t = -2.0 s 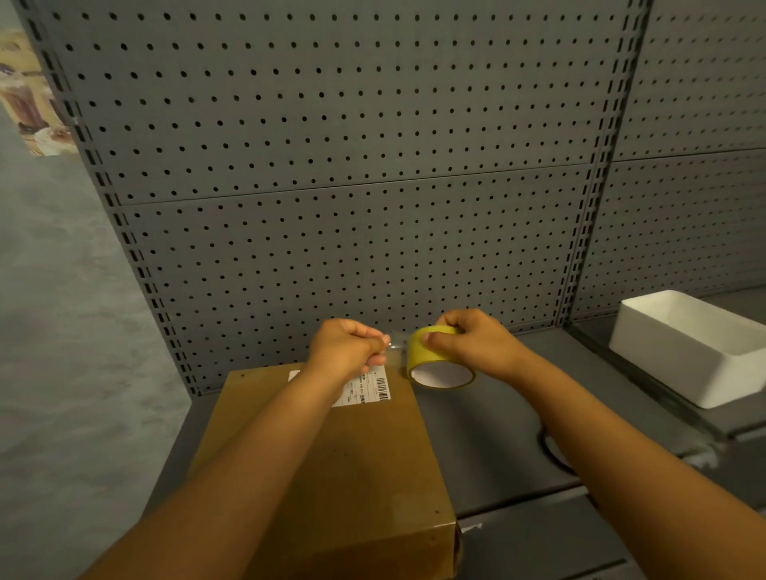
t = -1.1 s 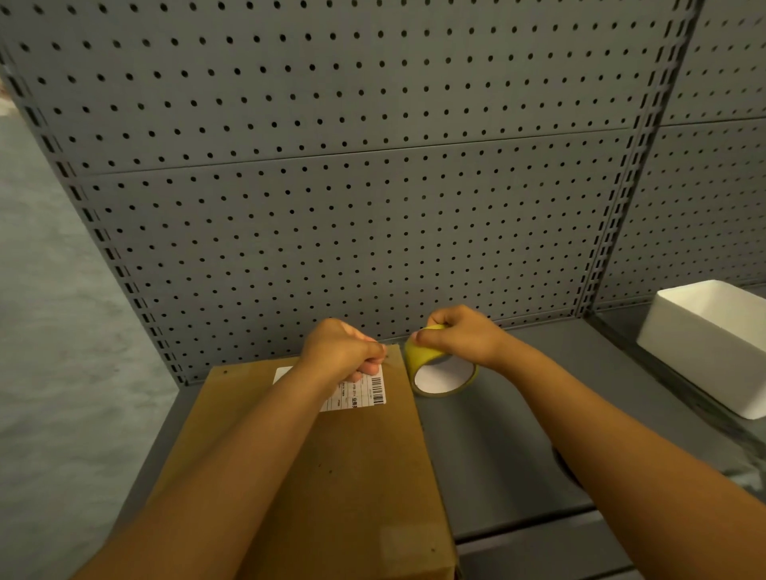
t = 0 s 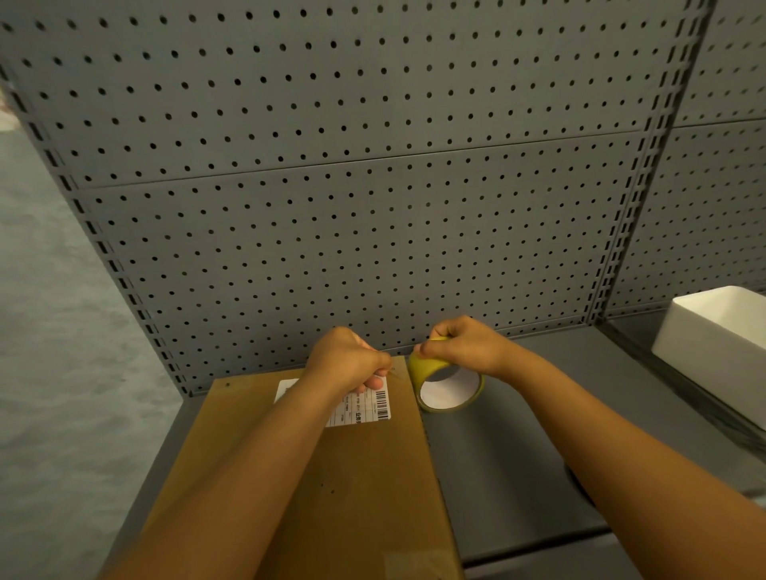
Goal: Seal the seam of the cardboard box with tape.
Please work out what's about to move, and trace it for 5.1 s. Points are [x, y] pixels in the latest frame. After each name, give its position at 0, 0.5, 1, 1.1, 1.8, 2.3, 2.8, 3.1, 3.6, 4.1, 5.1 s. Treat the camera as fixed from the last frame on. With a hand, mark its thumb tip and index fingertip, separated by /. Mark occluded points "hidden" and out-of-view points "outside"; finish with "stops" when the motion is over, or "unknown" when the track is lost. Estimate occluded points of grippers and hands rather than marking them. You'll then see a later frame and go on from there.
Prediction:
yellow tape roll: [446, 377] [446, 378] [446, 377] [446, 377] [444, 379] [446, 377] [449, 369] [480, 385] [497, 383] [486, 380] [483, 383]
left hand: [383, 361]/[382, 369] [377, 367]/[370, 365] [377, 351]/[391, 360] [388, 351]/[391, 361] [386, 370]/[405, 360] [389, 377]/[406, 364] [378, 375]/[405, 364] [378, 377]/[405, 365] [380, 379]/[408, 365] [371, 385]/[401, 370] [381, 368]/[404, 377]
right hand: [414, 347]/[432, 355] [414, 348]/[436, 355] [411, 347]/[435, 355] [411, 347]/[434, 355] [412, 343]/[432, 356] [435, 327]/[441, 360] [435, 325]/[457, 345] [451, 339]/[495, 353] [474, 340]/[507, 355] [465, 335]/[482, 350] [567, 413]/[565, 408]

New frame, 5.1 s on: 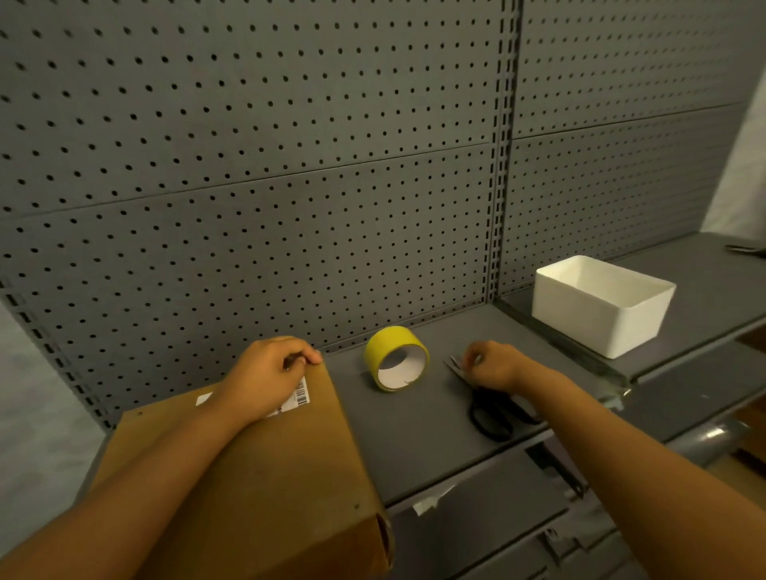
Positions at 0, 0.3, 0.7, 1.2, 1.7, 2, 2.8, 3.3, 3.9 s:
black-handled scissors: [488, 403] [490, 401] [473, 405] [431, 398] [386, 424] [378, 412] [362, 399] [362, 410] [423, 410]
left hand: [303, 358]/[322, 361] [321, 337]/[337, 341] [351, 347]/[381, 342] [354, 346]/[384, 340] stops
right hand: [466, 371]/[466, 369] [483, 413]/[485, 375] [465, 414]/[486, 400] [412, 397]/[426, 398] [368, 415]/[376, 430] [361, 404]/[366, 416] [347, 392]/[357, 414] [346, 404]/[359, 418] [412, 413]/[418, 416]

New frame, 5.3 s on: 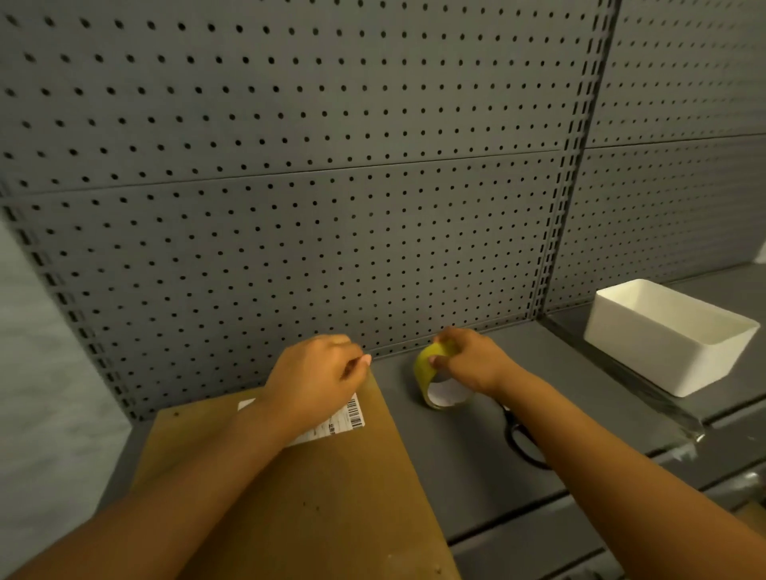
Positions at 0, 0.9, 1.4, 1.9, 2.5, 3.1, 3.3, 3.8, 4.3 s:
left hand: [365, 352]/[354, 375] [366, 382]/[364, 377] [361, 382]/[364, 373] [355, 385]/[361, 362] [356, 392]/[352, 344] [354, 393]/[358, 349] [355, 393]/[358, 349] [356, 398]/[372, 362] [357, 398]/[375, 361]
right hand: [432, 356]/[435, 339] [408, 351]/[412, 328] [360, 392]/[364, 366] [354, 386]/[363, 353] [355, 396]/[354, 360] [357, 394]/[360, 355] [360, 392]/[364, 354] [355, 388]/[367, 364] [359, 394]/[360, 367]

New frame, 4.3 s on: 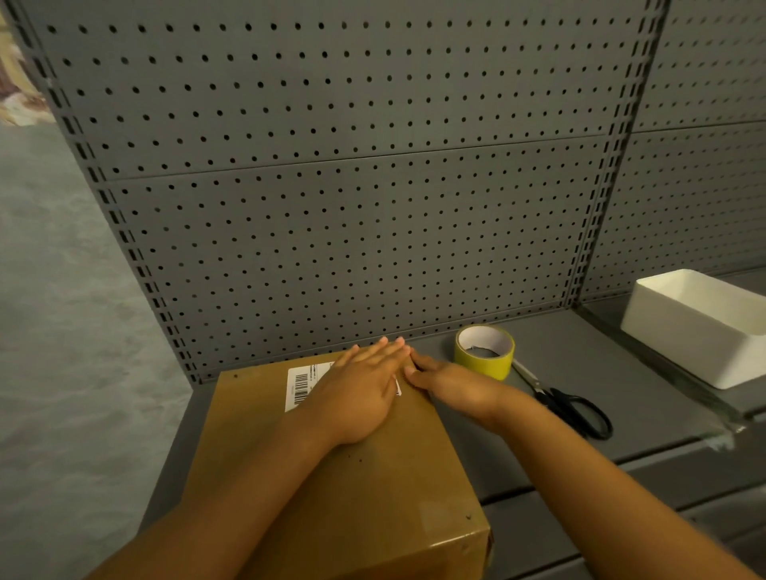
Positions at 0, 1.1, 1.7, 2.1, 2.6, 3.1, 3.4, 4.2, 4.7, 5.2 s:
cardboard box with white label: [339, 472] [339, 472] [339, 472] [339, 472] [339, 472] [339, 472] [339, 472] [329, 479] [331, 450] [350, 429]
left hand: [394, 370]/[411, 337] [399, 367]/[413, 336] [399, 368]/[412, 334] [400, 367]/[413, 336] [398, 367]/[414, 338] [397, 368]/[408, 339] [397, 367]/[409, 340] [240, 386]/[206, 379] [262, 389]/[243, 371] [272, 362]/[266, 355]
right hand: [396, 366]/[397, 344] [398, 363]/[400, 337] [397, 363]/[403, 335] [400, 366]/[401, 345] [396, 363]/[394, 337] [399, 362]/[395, 363] [400, 366]/[392, 358] [393, 386]/[412, 377] [390, 383]/[403, 360] [398, 362]/[418, 343]

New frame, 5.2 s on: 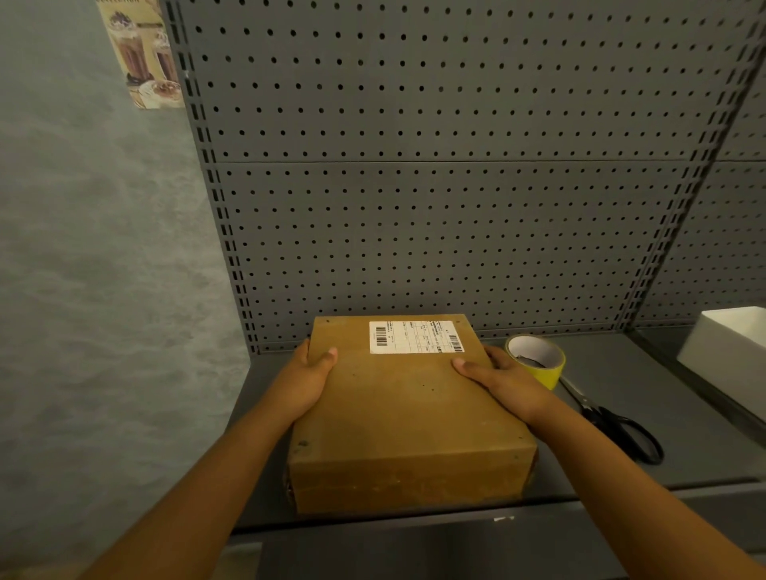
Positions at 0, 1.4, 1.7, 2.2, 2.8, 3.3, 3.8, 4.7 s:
yellow tape roll: [534, 361] [475, 315] [446, 322] [440, 315] [436, 320] [438, 327] [438, 325] [440, 335]
left hand: [336, 342]/[327, 336] [402, 308]/[410, 307] [407, 281]/[422, 296] [401, 288]/[415, 287] [459, 343]/[422, 279] [438, 329]/[423, 285] [422, 323]/[421, 284] [434, 342]/[432, 290]
right hand: [454, 359]/[471, 344] [494, 314]/[486, 319] [465, 316]/[456, 323] [463, 312]/[453, 318] [447, 310]/[438, 312] [446, 316]/[435, 315] [453, 326]/[441, 322] [458, 338]/[445, 334]

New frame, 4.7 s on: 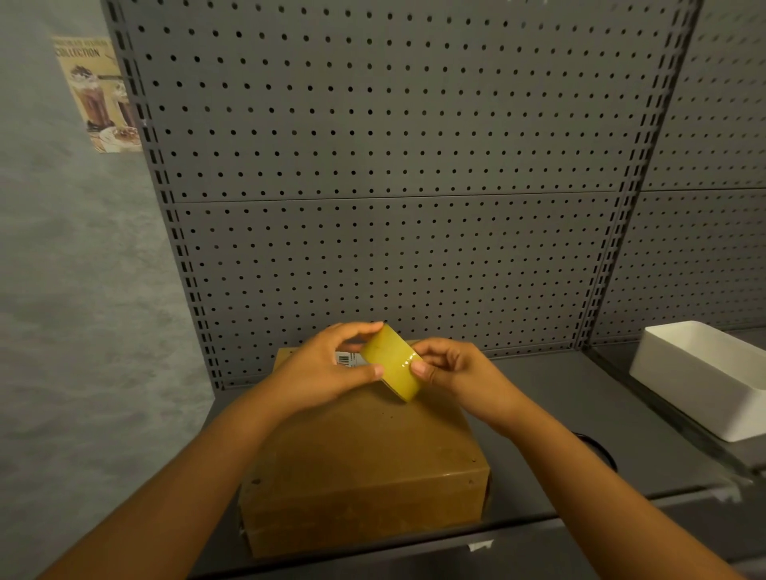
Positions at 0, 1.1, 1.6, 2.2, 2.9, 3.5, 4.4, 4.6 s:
yellow tape roll: [395, 362] [391, 359] [398, 360] [399, 363] [410, 369] [420, 374] [390, 376] [389, 375]
left hand: [387, 370]/[386, 319] [402, 383]/[385, 322] [413, 385]/[399, 313] [402, 385]/[405, 331] [411, 395]/[416, 335] [418, 398]/[429, 337] [379, 389]/[376, 333] [378, 393]/[375, 331]
right hand: [411, 365]/[399, 362] [404, 356]/[394, 360] [408, 355]/[407, 364] [410, 351]/[412, 366] [425, 356]/[414, 364] [422, 365]/[419, 371] [424, 339]/[419, 330] [410, 369]/[403, 355]

